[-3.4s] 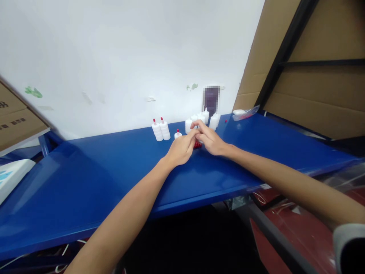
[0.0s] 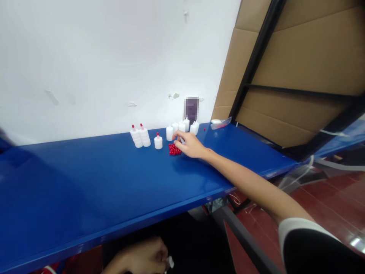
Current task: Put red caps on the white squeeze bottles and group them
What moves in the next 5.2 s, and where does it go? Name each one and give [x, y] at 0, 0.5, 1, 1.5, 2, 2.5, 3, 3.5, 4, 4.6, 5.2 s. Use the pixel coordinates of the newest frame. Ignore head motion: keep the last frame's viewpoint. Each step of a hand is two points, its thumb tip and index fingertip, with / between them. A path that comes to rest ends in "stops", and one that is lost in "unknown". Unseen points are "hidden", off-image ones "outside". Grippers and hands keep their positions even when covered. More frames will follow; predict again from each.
white nozzle lid: [179, 139] [179, 139] [185, 133] [183, 132] [181, 136] [180, 139] [181, 140] [180, 141] [180, 141] [180, 142] [178, 148]
left hand: [162, 271]/outside [165, 257]/[164, 256] [192, 241]/[185, 254] [168, 153]/[168, 150] [169, 153]/[174, 153] [170, 155]/[174, 156] [171, 158]/[173, 158] [172, 159]/[171, 155] [175, 157]/[169, 159] [173, 150]/[166, 157] [174, 149]/[169, 154]
right hand: [176, 142]/[173, 141] [176, 144]/[173, 143] [182, 137]/[179, 133] [182, 137]/[177, 130] [179, 141]/[173, 135] [179, 143]/[172, 137] [179, 143]/[172, 138] [178, 143]/[172, 139] [178, 144]/[171, 139] [175, 141]/[178, 148] [172, 152]/[177, 152]

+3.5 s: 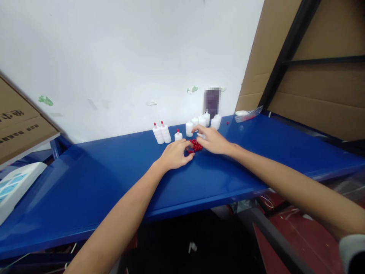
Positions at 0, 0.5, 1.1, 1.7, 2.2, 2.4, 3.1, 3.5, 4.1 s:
white nozzle lid: [201, 135] [200, 135] [201, 137] [199, 143] [199, 139] [200, 138] [201, 133] [200, 133] [181, 125]
small red cap: hidden hidden [192, 141] [193, 142] [195, 145] [196, 141] [199, 128] [199, 126] [180, 118]
left hand: [193, 155]/[192, 151] [196, 152]/[189, 154] [194, 145]/[187, 153] [195, 144]/[190, 150] [196, 148]/[192, 150] [195, 147]/[190, 151] [196, 151]/[189, 156] stops
right hand: [199, 138]/[192, 134] [198, 139]/[191, 134] [195, 137]/[198, 143] [193, 147]/[197, 147] [192, 149]/[199, 152] [190, 146]/[199, 152] [199, 138]/[195, 132] [193, 135]/[195, 134] [179, 130]/[178, 124]

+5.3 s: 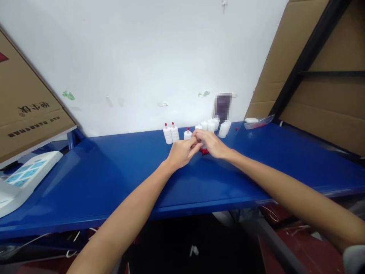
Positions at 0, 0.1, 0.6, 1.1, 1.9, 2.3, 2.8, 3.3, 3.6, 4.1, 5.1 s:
white nozzle lid: [198, 139] [198, 140] hidden hidden [199, 137] [207, 131] [206, 130] [197, 131] [187, 129] [191, 130] [204, 141]
left hand: [201, 145]/[195, 150] [201, 145]/[196, 150] [197, 145]/[195, 149] [198, 149]/[197, 152] [199, 148]/[192, 152] [202, 151]/[191, 155] [201, 151]/[191, 155] [200, 151]/[192, 156] [199, 151]/[192, 156] [199, 149]/[190, 156] [207, 157]/[196, 159]
right hand: [196, 133]/[196, 142] [196, 134]/[195, 142] [195, 141]/[196, 145] [196, 145]/[194, 147] [197, 142]/[195, 141] [204, 133]/[200, 136] [205, 130]/[204, 129] [195, 133]/[187, 118] [190, 138]/[181, 123] [191, 134]/[184, 120] [203, 145]/[201, 141]

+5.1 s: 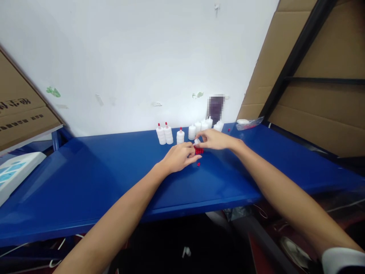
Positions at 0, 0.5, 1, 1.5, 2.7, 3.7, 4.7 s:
white nozzle lid: [197, 142] [189, 118] [182, 127] [176, 127] stops
small red cap: hidden [189, 113] [182, 122] [176, 123] stops
left hand: [200, 157]/[189, 160] [211, 167]/[197, 168] [195, 152]/[185, 157] [190, 149]/[180, 153] [194, 152]/[188, 152] [196, 147]/[200, 145] [211, 156]/[222, 145]
right hand: [197, 146]/[195, 141] [187, 122]/[190, 116] [181, 130]/[183, 127] [185, 129]/[185, 129] [201, 133]/[201, 132] [203, 144]/[198, 141] [205, 140]/[204, 145]

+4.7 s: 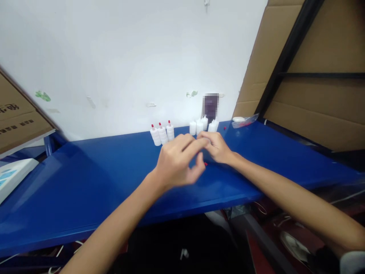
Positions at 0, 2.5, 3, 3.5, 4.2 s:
white nozzle lid: hidden hidden [199, 130] [199, 141] hidden
small red cap: [206, 164] [206, 164] [206, 163] [192, 149] [191, 146]
right hand: [198, 140]/[198, 145] [194, 130]/[199, 138] [194, 130]/[201, 140] [192, 144]/[199, 146] [189, 147]/[192, 150]

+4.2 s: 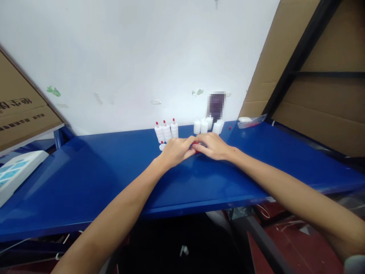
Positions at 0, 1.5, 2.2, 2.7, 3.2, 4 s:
small red cap: [195, 145] hidden [160, 139] stops
left hand: [194, 147]/[195, 143] [164, 136]/[155, 142] [189, 148]/[193, 145] [188, 149]/[194, 145] [188, 148]/[190, 145] [189, 149]/[191, 147]
right hand: [192, 146]/[196, 149] [202, 133]/[202, 132] [203, 134]/[201, 139] [200, 134]/[201, 142] [199, 136]/[202, 143] [198, 137]/[200, 144]

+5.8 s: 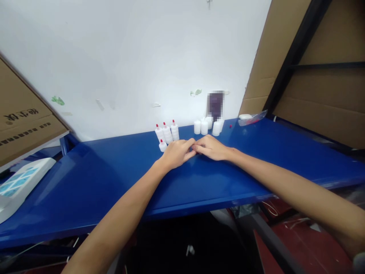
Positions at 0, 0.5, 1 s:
left hand: [194, 150]/[193, 149] [195, 150]/[193, 149] [190, 142]/[189, 145]
right hand: [192, 147]/[202, 155] [194, 148]/[204, 153] [194, 140]/[197, 148]

